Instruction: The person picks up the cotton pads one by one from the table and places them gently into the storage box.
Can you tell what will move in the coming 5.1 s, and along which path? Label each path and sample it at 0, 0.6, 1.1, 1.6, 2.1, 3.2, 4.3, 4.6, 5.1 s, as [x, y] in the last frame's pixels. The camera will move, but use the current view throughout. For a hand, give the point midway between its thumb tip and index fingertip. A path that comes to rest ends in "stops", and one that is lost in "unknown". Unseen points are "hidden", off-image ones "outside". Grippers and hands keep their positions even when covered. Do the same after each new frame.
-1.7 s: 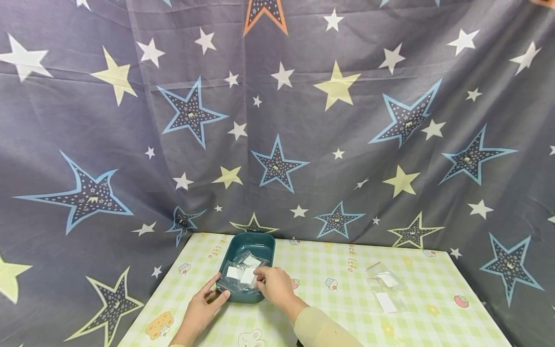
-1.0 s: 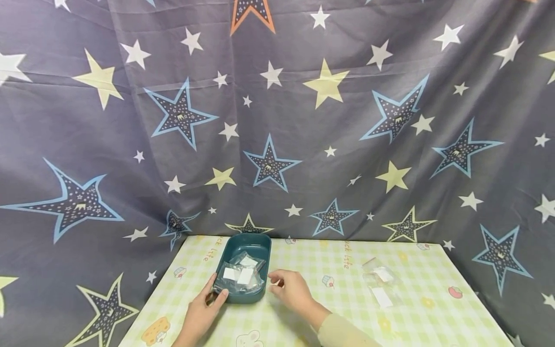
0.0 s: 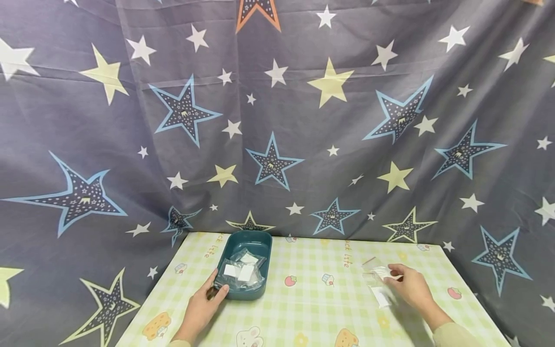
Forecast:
white cotton pad in clear bag: [382, 272] [382, 272] [380, 270] [380, 271] [380, 271] [381, 271] [383, 265] [374, 262] [348, 258]
right hand: [378, 270] [380, 265] [377, 272] [377, 275] [377, 276] [377, 275] [380, 268] [372, 264] [346, 260]

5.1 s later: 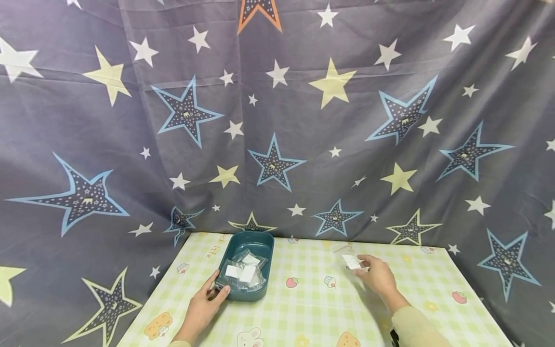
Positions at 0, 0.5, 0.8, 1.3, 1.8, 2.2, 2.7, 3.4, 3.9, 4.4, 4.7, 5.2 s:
white cotton pad in clear bag: [350, 260] [326, 260] [312, 259] [287, 259] [274, 258] [267, 258] [255, 261] [248, 273] [246, 277] stops
right hand: [348, 262] [325, 261] [311, 260] [287, 260] [275, 258] [268, 258] [256, 261] [249, 272] [249, 270] [249, 271] [250, 271] [285, 267]

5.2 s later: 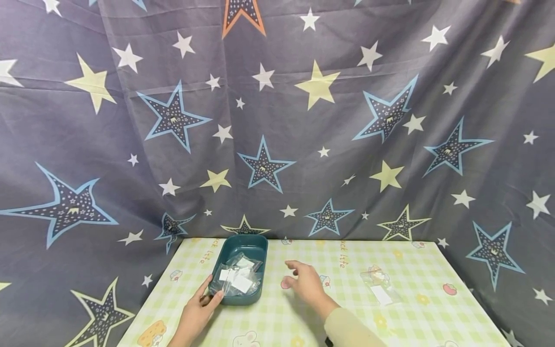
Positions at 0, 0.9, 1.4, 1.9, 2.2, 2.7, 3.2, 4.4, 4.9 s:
right hand: [278, 268] [359, 256] [369, 266] [374, 283] [374, 288] [375, 288] [369, 284] stops

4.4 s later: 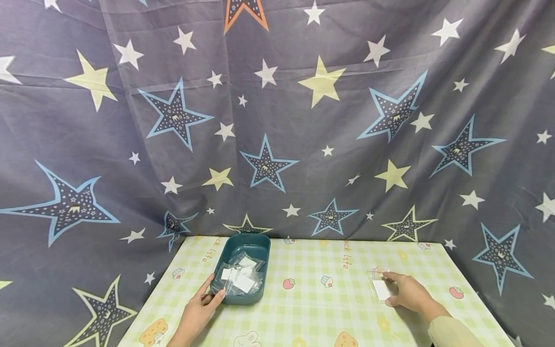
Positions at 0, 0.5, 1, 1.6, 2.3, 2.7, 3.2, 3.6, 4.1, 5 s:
white cotton pad in clear bag: [382, 289] [381, 289] [380, 290] [349, 278] [318, 264] [311, 263] [294, 262] [274, 263] [253, 265] [246, 273]
right hand: [375, 286] [375, 287] [372, 285] [343, 272] [312, 258] [305, 257] [288, 256] [269, 258] [252, 261] [249, 262]

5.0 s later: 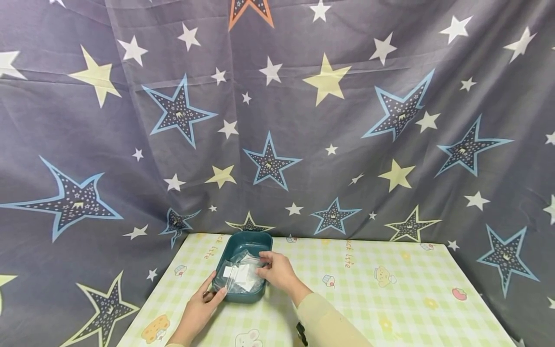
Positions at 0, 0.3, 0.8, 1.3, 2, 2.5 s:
right hand: [251, 260] [252, 261] [253, 262] [271, 266] [329, 276] [366, 277]

